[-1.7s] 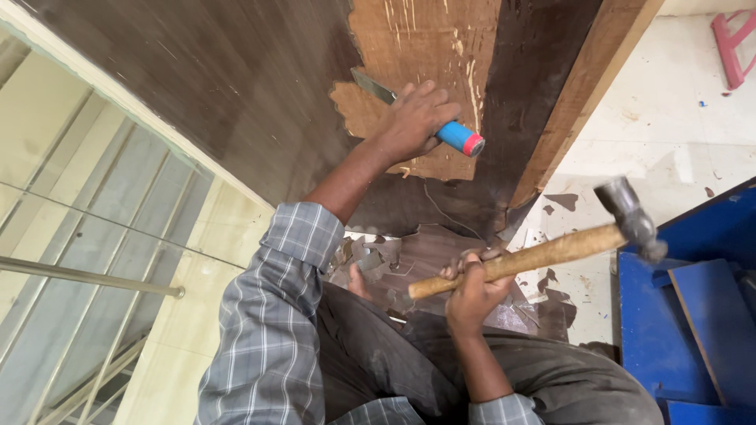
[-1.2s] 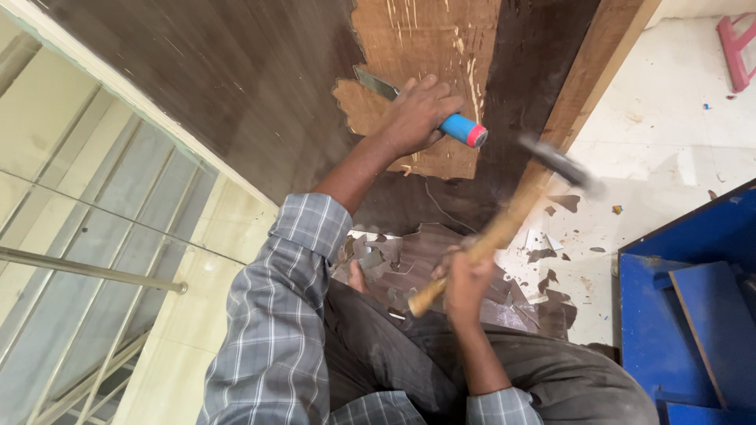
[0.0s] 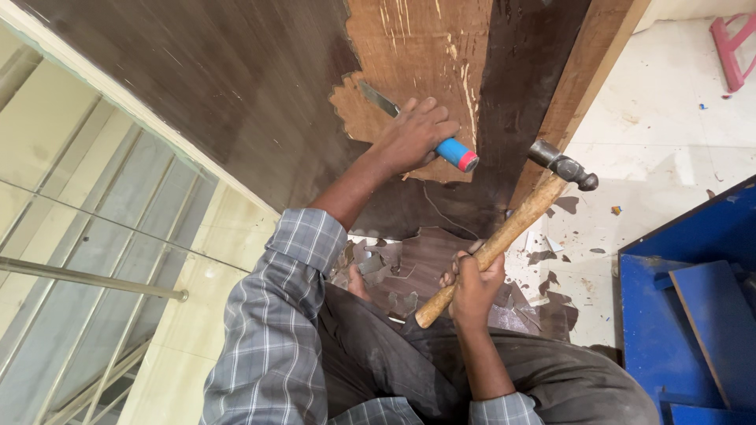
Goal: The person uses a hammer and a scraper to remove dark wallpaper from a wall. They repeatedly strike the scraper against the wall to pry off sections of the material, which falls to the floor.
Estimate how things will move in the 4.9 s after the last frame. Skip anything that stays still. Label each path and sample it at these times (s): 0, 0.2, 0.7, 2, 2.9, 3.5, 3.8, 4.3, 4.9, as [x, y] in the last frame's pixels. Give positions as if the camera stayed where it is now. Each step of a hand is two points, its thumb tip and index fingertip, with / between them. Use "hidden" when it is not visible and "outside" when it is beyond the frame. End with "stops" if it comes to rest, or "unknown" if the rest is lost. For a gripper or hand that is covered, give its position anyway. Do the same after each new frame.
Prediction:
ball-peen hammer with wooden handle: [514, 226] [519, 226] [524, 230] [441, 243] [431, 259] [322, 221] [288, 214] [258, 203] [256, 186]
chisel scraper with blue and pink handle: [417, 128] [418, 121] [415, 118] [378, 180] [282, 115] [300, 121] [298, 122] [299, 119] [301, 115]
left hand: [437, 143]/[450, 132] [438, 140]/[450, 124] [440, 138]/[447, 117] [388, 183]/[377, 164] [283, 119]/[269, 114] [298, 127]/[287, 122] [299, 126]/[286, 121] [302, 123]/[290, 119] [303, 119]/[291, 113]
right hand: [462, 255]/[475, 247] [466, 254]/[479, 246] [468, 256]/[482, 249] [424, 265]/[430, 264] [420, 277]/[423, 279] [343, 243]/[352, 224] [311, 222]/[308, 203] [285, 210]/[271, 183] [278, 191]/[265, 162]

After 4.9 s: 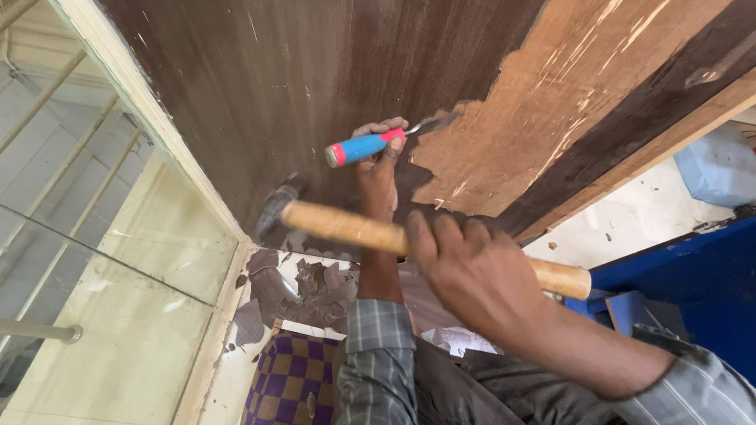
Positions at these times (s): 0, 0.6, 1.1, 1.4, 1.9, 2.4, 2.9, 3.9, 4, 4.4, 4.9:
ball-peen hammer with wooden handle: [402, 240] [380, 246] [391, 240] [394, 242] [429, 238] [438, 251] [429, 221] [601, 250] [617, 254] [672, 254] [644, 251]
chisel scraper with blue and pink handle: [398, 135] [412, 136] [408, 137] [409, 136] [410, 135] [412, 134] [408, 129] [469, 120] [480, 121] [521, 113] [498, 138]
left hand: [399, 140]/[383, 128] [413, 142]/[398, 133] [409, 140]/[394, 132] [411, 140]/[396, 131] [414, 140]/[399, 130] [416, 139]/[401, 129] [411, 133]/[395, 121] [474, 133]/[488, 105] [486, 135]/[501, 108] [522, 134]/[552, 93] [502, 153]/[527, 128]
right hand: [442, 252]/[427, 211] [412, 269]/[402, 214] [427, 264]/[415, 210] [432, 264]/[418, 209] [458, 257]/[445, 204] [482, 278]/[454, 208] [470, 244]/[459, 188] [579, 296]/[588, 293] [590, 297]/[598, 297] [628, 296]/[627, 295] [620, 283]/[616, 281]

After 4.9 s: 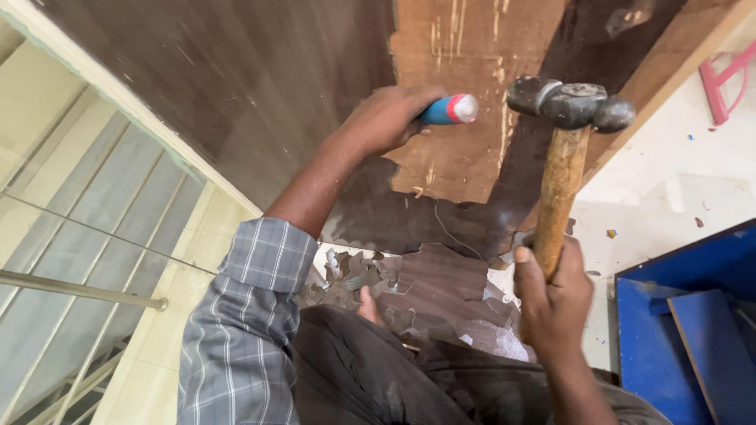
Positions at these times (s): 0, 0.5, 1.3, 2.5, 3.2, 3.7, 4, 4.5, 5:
ball-peen hammer with wooden handle: [553, 213] [531, 225] [631, 236] [613, 252] [593, 281] [616, 280] [547, 238] [495, 243] [604, 259]
chisel scraper with blue and pink handle: [416, 113] [392, 222] [421, 232] [462, 117] [460, 116] [462, 112] [458, 105] [396, 114] [446, 134]
left hand: [425, 128]/[441, 100] [398, 232]/[409, 226] [436, 250]/[452, 224] [482, 146]/[502, 128] [478, 143]/[498, 124] [484, 135]/[498, 118] [484, 127]/[500, 106] [428, 127]/[437, 105] [460, 163]/[480, 147]
right hand: [523, 246]/[529, 247] [509, 251]/[513, 256] [555, 251]/[560, 256] [538, 260]/[542, 270] [516, 280]/[522, 283] [541, 272]/[544, 279] [505, 257]/[509, 264] [467, 262]/[472, 267] [553, 262]/[554, 269]

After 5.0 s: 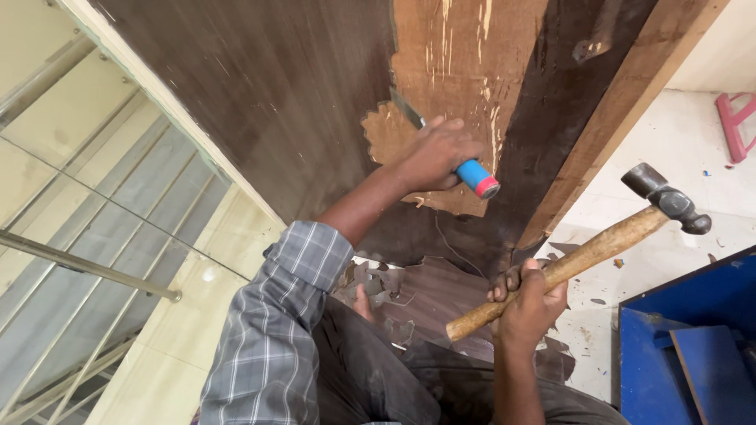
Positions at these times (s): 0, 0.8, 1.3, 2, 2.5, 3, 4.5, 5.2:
ball-peen hammer with wooden handle: [579, 261] [556, 260] [577, 267] [566, 268] [546, 272] [563, 271] [550, 259] [554, 266]
chisel scraper with blue and pink handle: [443, 145] [442, 135] [446, 133] [449, 129] [450, 130] [452, 123] [445, 139] [448, 133]
left hand: [456, 173]/[473, 158] [461, 161]/[471, 150] [462, 160]/[473, 149] [469, 154]/[482, 140] [468, 152]/[486, 134] [473, 146]/[486, 130] [461, 166]/[478, 153] [469, 159]/[487, 139]
right hand: [532, 263]/[534, 270] [507, 267]/[513, 271] [517, 274]/[521, 277] [507, 277]/[510, 281] [497, 272]/[498, 280] [507, 272]/[507, 279] [497, 270]/[502, 271] [498, 273]/[503, 274]

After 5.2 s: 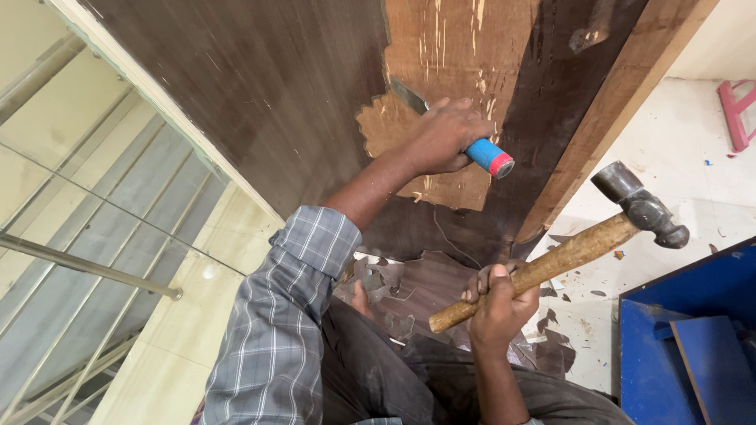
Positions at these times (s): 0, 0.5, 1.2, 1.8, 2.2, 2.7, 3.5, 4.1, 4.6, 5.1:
ball-peen hammer with wooden handle: [555, 262] [494, 254] [574, 277] [492, 243] [539, 257] [535, 256] [519, 260] [550, 275] [543, 256] [551, 258]
chisel scraper with blue and pink handle: [449, 129] [450, 125] [457, 125] [436, 115] [417, 145] [442, 132] [447, 129] [452, 125] [397, 148] [451, 123]
left hand: [470, 155]/[488, 135] [470, 150]/[489, 133] [478, 148]/[495, 132] [460, 138]/[475, 119] [439, 170]/[451, 159] [459, 161]/[475, 150] [469, 154]/[484, 139] [476, 151]/[494, 130] [419, 169]/[426, 157] [470, 152]/[484, 139]
right hand: [499, 269]/[504, 271] [459, 270]/[462, 270] [512, 270]/[516, 274] [466, 257]/[470, 260] [496, 262]/[500, 265] [492, 262]/[499, 262] [477, 271]/[480, 271] [501, 267]/[499, 270] [497, 265]/[503, 263] [505, 262]/[512, 263]

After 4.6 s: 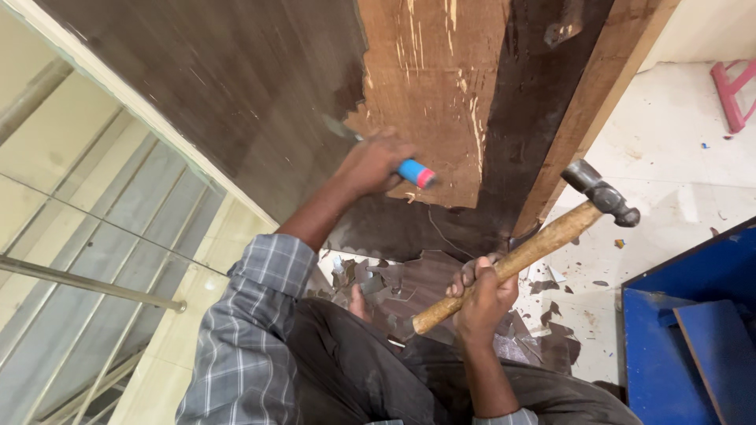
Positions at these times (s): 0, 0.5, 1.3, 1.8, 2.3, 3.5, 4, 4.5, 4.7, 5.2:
ball-peen hammer with wooden handle: [527, 254] [534, 255] [517, 238] [527, 239] [486, 236] [459, 222] [461, 207] [459, 188] [459, 191] [452, 161]
chisel scraper with blue and pink handle: [380, 152] [431, 125] [430, 116] [425, 121] [409, 131] [378, 173] [393, 145] [400, 147] [406, 149] [403, 124]
left hand: [403, 172]/[410, 160] [452, 153]/[464, 140] [454, 135]/[468, 120] [447, 141]/[458, 129] [425, 155]/[431, 151] [400, 192]/[401, 195] [413, 175]/[406, 179] [402, 162]/[395, 143] [405, 172]/[402, 155] [408, 155]/[397, 128]
right hand: [482, 265]/[488, 262] [489, 261]/[496, 262] [481, 257]/[484, 260] [484, 254]/[489, 258] [456, 251]/[461, 253] [438, 237]/[446, 238] [435, 218]/[446, 224] [423, 198]/[443, 200] [424, 200]/[445, 203] [414, 174]/[435, 174]

